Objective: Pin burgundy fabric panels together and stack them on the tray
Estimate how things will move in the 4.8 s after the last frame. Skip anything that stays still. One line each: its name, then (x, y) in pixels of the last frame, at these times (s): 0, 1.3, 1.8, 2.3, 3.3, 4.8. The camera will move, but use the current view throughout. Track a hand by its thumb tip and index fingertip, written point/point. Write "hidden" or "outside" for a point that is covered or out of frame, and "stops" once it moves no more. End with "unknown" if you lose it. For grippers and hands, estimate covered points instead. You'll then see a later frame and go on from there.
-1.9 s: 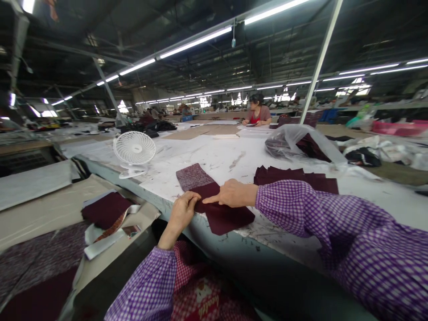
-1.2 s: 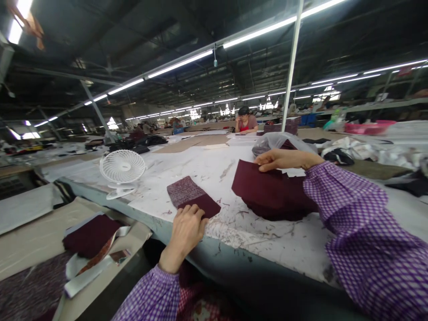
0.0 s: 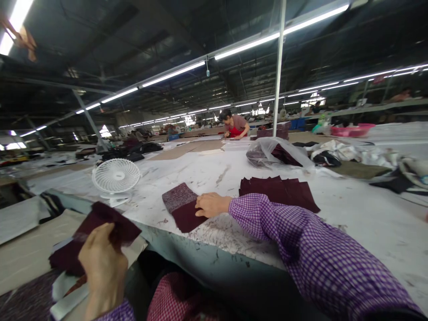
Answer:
burgundy fabric panel: hidden (224, 234) (225, 234) (223, 234) (222, 233) (261, 186)
right hand: (195, 214)/(198, 212) (227, 205)/(224, 209) (223, 205)/(218, 208) (228, 211)/(222, 216) (219, 213)/(202, 223) (255, 171)/(260, 172)

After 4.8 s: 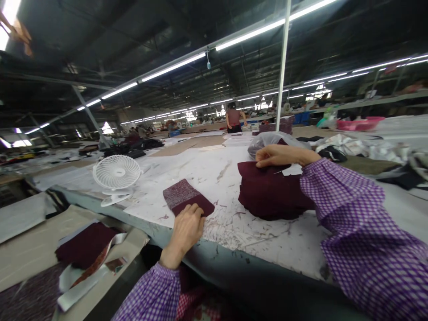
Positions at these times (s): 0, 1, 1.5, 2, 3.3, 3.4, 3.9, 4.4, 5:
burgundy fabric panel: (187, 197) (186, 200) (184, 201) (163, 207) (207, 237) (210, 233) (219, 230) stops
left hand: (202, 216)/(203, 216) (194, 208)/(194, 209) (173, 204)/(172, 205) (163, 213)/(161, 215) (184, 197)/(185, 200) (204, 204)/(206, 203) (211, 209)/(217, 207) (213, 209)/(220, 209) (205, 212)/(210, 214)
right hand: (256, 166)/(261, 167) (237, 170)/(231, 169) unknown

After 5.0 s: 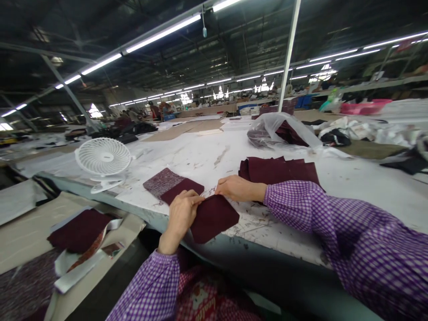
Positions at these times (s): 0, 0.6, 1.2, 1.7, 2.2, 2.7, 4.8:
burgundy fabric panel: (214, 218) (215, 218) (213, 217) (214, 218) (206, 218) (265, 172) (264, 169)
left hand: (202, 199)/(208, 201) (199, 201)/(203, 202) (188, 206)/(191, 208) (181, 204)/(186, 204) (195, 195)/(191, 198) (196, 196)/(193, 196) unknown
right hand: (221, 193)/(218, 197) (221, 194)/(209, 199) (213, 194)/(196, 204) (208, 196)/(190, 207) (211, 201)/(211, 199) (266, 154)/(263, 155) (185, 192)/(186, 191)

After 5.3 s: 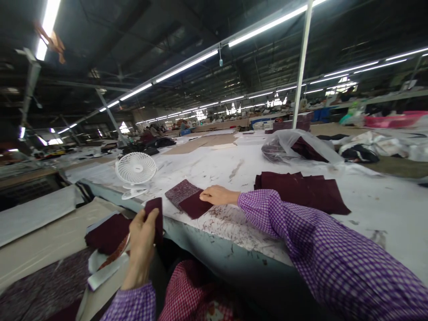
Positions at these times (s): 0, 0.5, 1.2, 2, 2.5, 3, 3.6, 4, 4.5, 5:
burgundy fabric panel: (154, 218) (231, 232) (236, 232) (236, 234) (238, 234) (236, 232) stops
left hand: (158, 208)/(154, 211) (235, 231)/(236, 234) (228, 208)/(231, 206) (231, 208)/(237, 211) (230, 208)/(236, 211) (216, 214)/(220, 217) (214, 215)/(216, 217) (206, 220)/(208, 220) (203, 219)/(207, 222) (203, 212)/(204, 205)
right hand: (199, 197)/(202, 200) (233, 217)/(220, 201) (239, 203)/(235, 204) (241, 200)/(236, 203) (236, 202)/(231, 204) unknown

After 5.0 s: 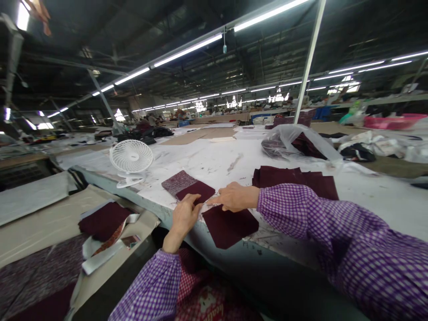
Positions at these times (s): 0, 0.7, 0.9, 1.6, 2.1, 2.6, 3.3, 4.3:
burgundy fabric panel: (230, 225) (281, 182) (278, 185) (281, 180) stops
burgundy fabric panel: (187, 186) (187, 186) (187, 186) (186, 184) (170, 187) (172, 205) (228, 218) (232, 221)
left hand: (200, 203)/(201, 197) (196, 195)/(198, 194) (195, 193)/(196, 193) (193, 191)/(193, 189) (167, 191)/(169, 191) (170, 196)/(170, 199) (214, 197)/(215, 193) (225, 199)/(230, 201)
right hand: (224, 209)/(209, 205) (282, 171)/(280, 168) (281, 180)/(280, 175) (250, 170)/(244, 170) (196, 192)/(200, 191) (198, 189)/(198, 189) (233, 204)/(224, 190) (238, 198)/(229, 191)

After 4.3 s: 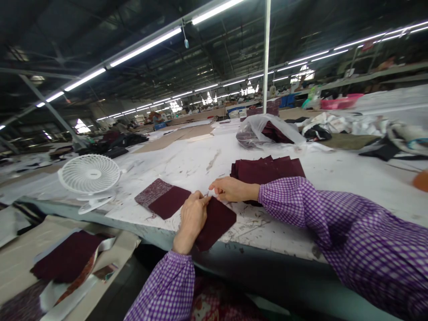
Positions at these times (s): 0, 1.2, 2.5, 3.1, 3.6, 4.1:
burgundy fabric panel: (215, 222) (211, 223) (208, 225) (242, 175) (251, 168) (251, 168)
left hand: (206, 200)/(212, 200) (192, 210)/(196, 211) (177, 210)/(177, 204) (170, 203)/(174, 202) (162, 201)/(163, 202) unknown
right hand: (219, 197)/(210, 191) (223, 200)/(208, 204) (202, 210)/(188, 211) (238, 160)/(241, 162) (193, 188)/(189, 187) (174, 203)/(178, 199)

